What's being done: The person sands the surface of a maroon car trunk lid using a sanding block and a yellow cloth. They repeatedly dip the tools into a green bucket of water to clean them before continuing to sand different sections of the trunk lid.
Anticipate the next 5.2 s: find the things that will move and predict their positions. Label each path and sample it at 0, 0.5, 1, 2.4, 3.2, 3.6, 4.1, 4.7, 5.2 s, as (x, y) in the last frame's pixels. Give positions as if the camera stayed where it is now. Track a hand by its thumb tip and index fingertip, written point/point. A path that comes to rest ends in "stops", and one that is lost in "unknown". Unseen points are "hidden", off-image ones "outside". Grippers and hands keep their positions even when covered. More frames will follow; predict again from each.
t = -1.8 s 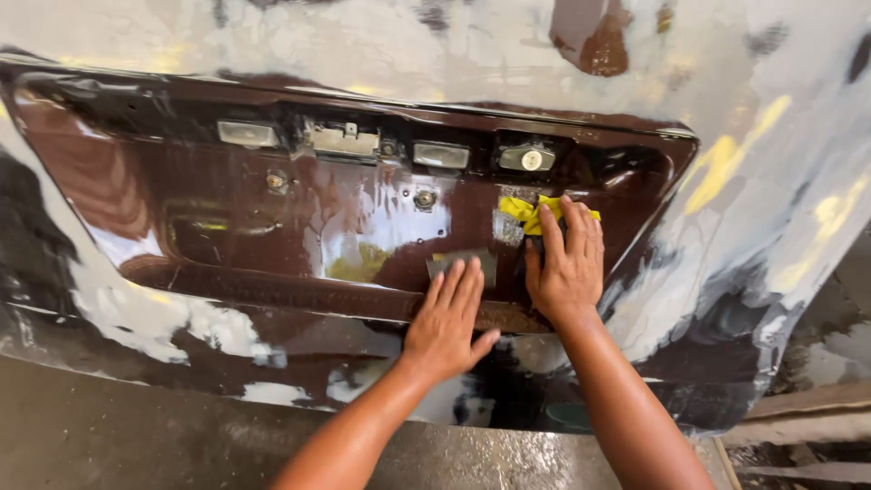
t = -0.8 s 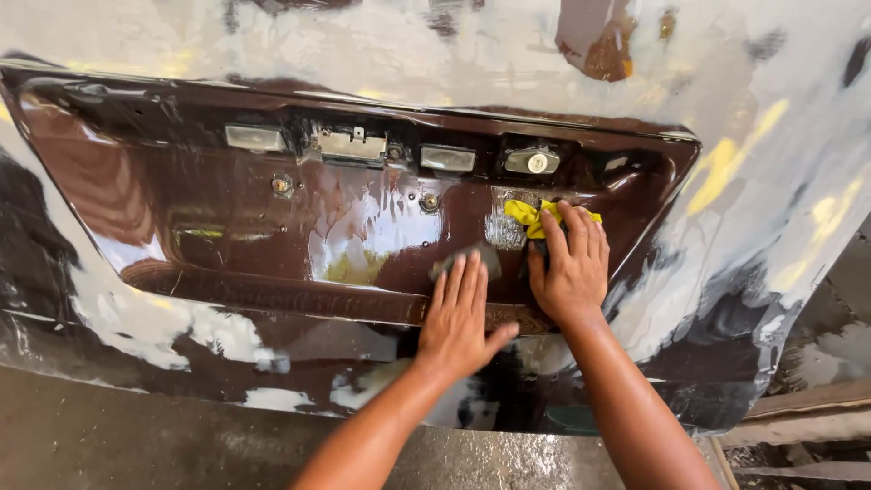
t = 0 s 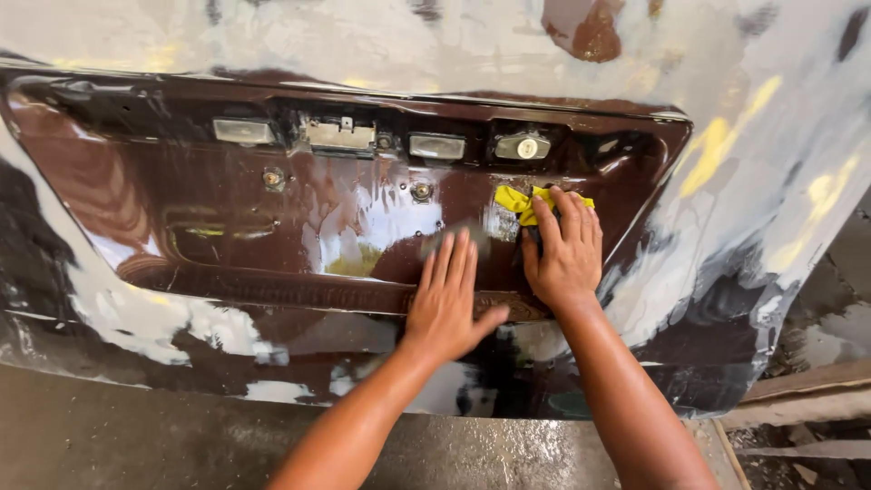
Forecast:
gray sandpaper-wrapped sanding block: (455, 245) (461, 264) (457, 249) (392, 247) (373, 203) (381, 175) (370, 182) (355, 225) (321, 176)
yellow and gray cloth: (536, 208) (538, 212) (537, 217) (514, 224) (450, 205) (458, 196) (420, 200) (416, 204) (412, 201)
left hand: (507, 313)/(466, 244) (506, 337)/(475, 263) (511, 315)/(471, 243) (440, 306)/(404, 248) (418, 268)/(385, 203) (432, 246)/(398, 172) (389, 242)/(384, 184) (381, 273)/(372, 217) (371, 221)/(346, 165)
right hand: (529, 232)/(540, 195) (529, 233)/(539, 197) (530, 235)/(541, 198) (493, 249)/(511, 212) (441, 228)/(443, 191) (446, 210)/(453, 184) (421, 220)/(420, 192) (418, 220)/(420, 190) (421, 219)/(425, 187)

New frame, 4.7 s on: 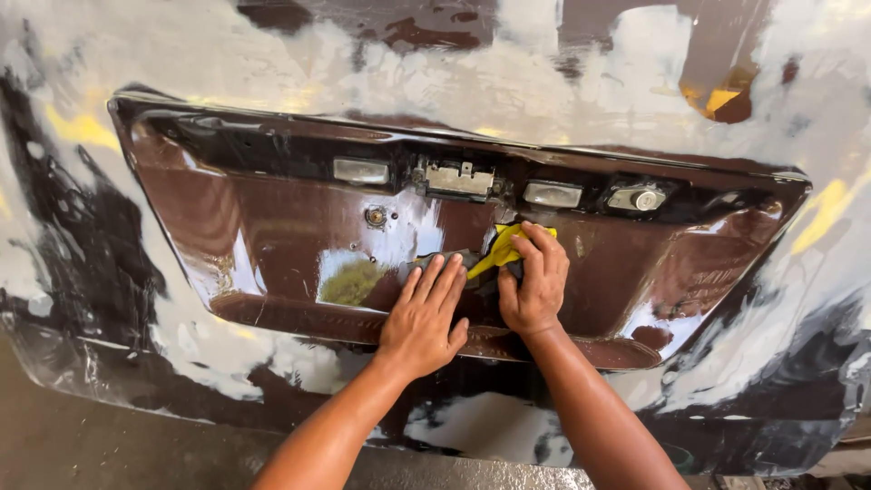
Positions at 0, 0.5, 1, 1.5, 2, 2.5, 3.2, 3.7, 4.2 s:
gray sandpaper-wrapped sanding block: (441, 267) (410, 217) (442, 204) (489, 215) (420, 208) (442, 258) (463, 231) (455, 259) (445, 270)
yellow and gray cloth: (510, 249) (506, 246) (527, 238) (529, 243) (525, 245) (517, 243) (515, 246) (512, 250) (518, 244)
left hand: (467, 316)/(460, 259) (458, 263)/(435, 207) (487, 249)/(460, 201) (495, 256)/(490, 210) (456, 256)/(439, 208) (472, 302)/(456, 248) (490, 287)/(477, 229) (484, 315)/(476, 256) (469, 324)/(459, 267)

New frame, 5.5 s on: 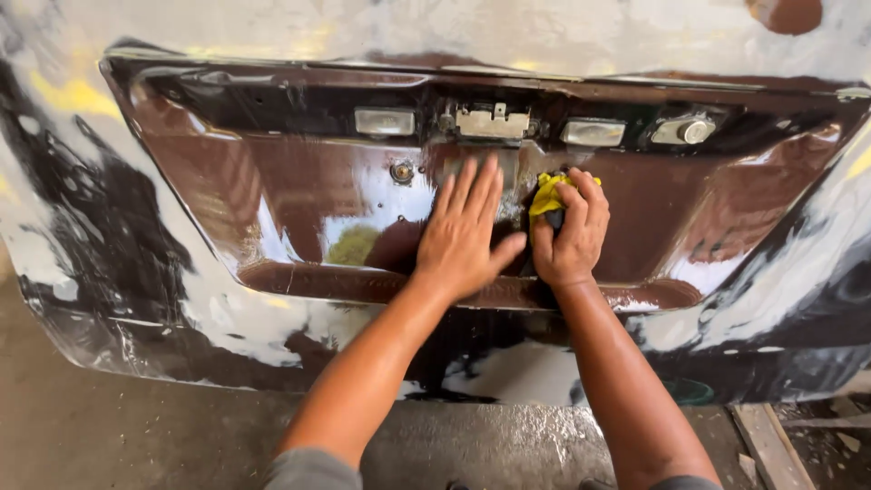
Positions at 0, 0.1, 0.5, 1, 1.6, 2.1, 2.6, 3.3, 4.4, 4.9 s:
gray sandpaper-wrapped sanding block: (479, 169) (472, 234) (485, 187) (458, 201) (446, 244) (420, 248) (375, 246) (491, 181) (384, 243) (352, 246)
yellow and gray cloth: (553, 199) (550, 191) (547, 206) (544, 203) (545, 202) (522, 206) (434, 183) (597, 216) (417, 251) (369, 271)
left hand: (523, 237)/(495, 169) (505, 300)/(487, 235) (514, 248)/(505, 187) (490, 256)/(472, 197) (484, 302)/(461, 241) (452, 305)/(433, 246) (416, 294)/(386, 241) (537, 256)/(511, 183) (386, 278)/(378, 247) (348, 249)/(355, 239)
right hand: (541, 212)/(558, 183) (539, 212)/(556, 181) (542, 217)/(556, 186) (541, 218)/(554, 189) (540, 218)/(552, 187) (507, 226)/(524, 196) (429, 200)/(422, 186) (576, 236)/(602, 205) (404, 260)/(401, 248) (364, 263)/(392, 210)

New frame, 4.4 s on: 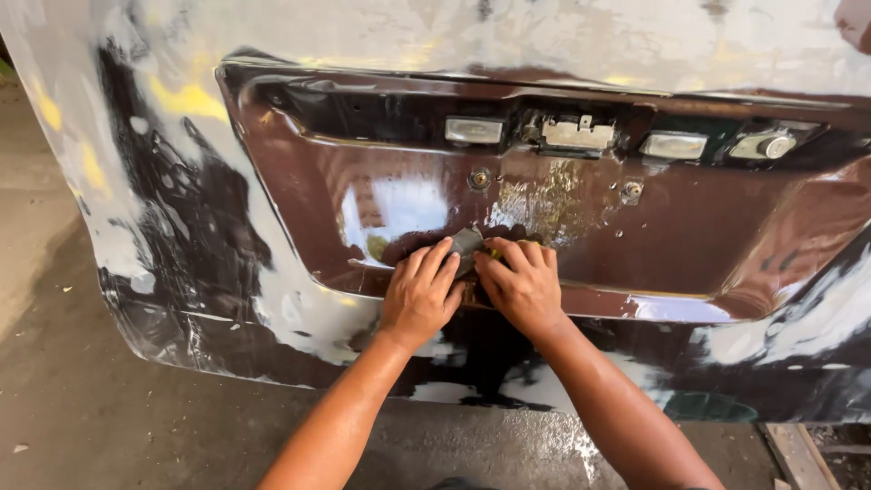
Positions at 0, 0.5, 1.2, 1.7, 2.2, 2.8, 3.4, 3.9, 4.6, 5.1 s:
gray sandpaper-wrapped sanding block: (460, 250) (434, 251) (454, 214) (439, 244) (439, 176) (444, 247) (408, 173) (383, 171) (411, 274) (429, 245)
yellow and gray cloth: (495, 259) (454, 276) (407, 280) (351, 196) (352, 202) (342, 203) (334, 204) (321, 206) (314, 205) (325, 209)
left hand: (460, 284)/(455, 254) (429, 254)/(434, 245) (412, 285)/(412, 262) (361, 220)/(341, 167) (359, 223)/(331, 170) (356, 217)/(320, 169) (349, 217)/(317, 172) (326, 217)/(305, 178) (308, 217)/(305, 176) (325, 219)/(316, 183)
right hand: (482, 267)/(480, 255) (449, 268)/(478, 218) (476, 223)/(482, 226) (443, 246)/(429, 233) (406, 230)/(426, 167) (408, 305)/(434, 245) (371, 230)/(392, 163) (352, 229)/(358, 169) (388, 320)/(395, 261) (401, 298)/(423, 237)

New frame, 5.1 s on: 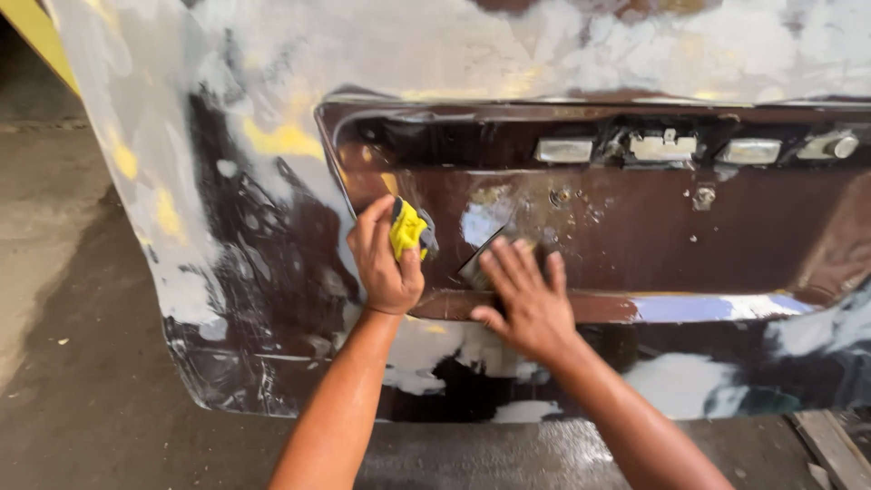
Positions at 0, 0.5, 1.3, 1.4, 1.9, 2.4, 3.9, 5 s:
gray sandpaper-wrapped sanding block: (497, 259) (503, 198) (509, 216) (493, 192) (637, 303) (572, 311) (606, 116) (591, 140)
yellow and gray cloth: (410, 231) (413, 231) (412, 233) (410, 234) (420, 235) (446, 242) (502, 254) (502, 254)
left hand: (414, 240)/(397, 206) (419, 240)/(397, 203) (414, 244)/(399, 205) (414, 242)/(400, 211) (426, 244)/(408, 208) (452, 259)/(435, 213) (512, 276)/(500, 229) (514, 276)/(503, 228)
right hand: (473, 312)/(490, 252) (462, 245)/(492, 184) (486, 264)/(499, 208) (457, 237)/(479, 178) (598, 336)/(625, 293) (551, 346)/(566, 297) (609, 125)/(602, 109) (590, 148)/(618, 137)

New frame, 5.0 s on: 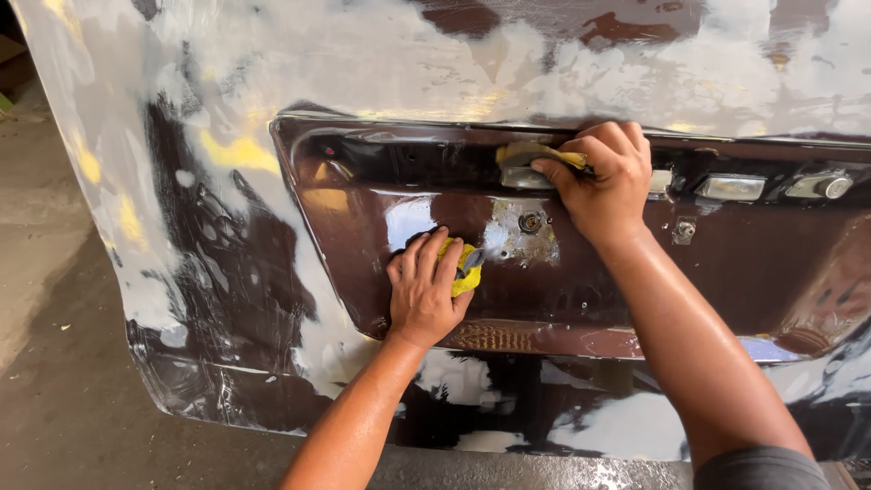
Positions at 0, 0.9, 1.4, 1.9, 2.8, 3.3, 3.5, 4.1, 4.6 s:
gray sandpaper-wrapped sanding block: (542, 158) (476, 157) (515, 155) (548, 159) (415, 164) (357, 155) (461, 157) (492, 143) (439, 169)
yellow and gray cloth: (459, 267) (448, 258) (449, 258) (446, 258) (445, 253) (443, 254) (443, 253) (351, 179) (354, 185)
left hand: (471, 289)/(458, 241) (455, 281)/(444, 235) (456, 278)/(445, 234) (455, 280)/(441, 231) (450, 278)/(441, 229) (450, 277)/(441, 226) (451, 279)/(438, 229) (350, 193)/(340, 155) (360, 197)/(343, 163)
right hand: (540, 166)/(567, 157) (469, 165)/(498, 149) (512, 164)/(540, 150) (539, 171)/(569, 161) (419, 168)/(433, 154) (374, 169)/(393, 148) (459, 165)/(483, 148) (483, 156)/(509, 141) (454, 175)/(473, 165)

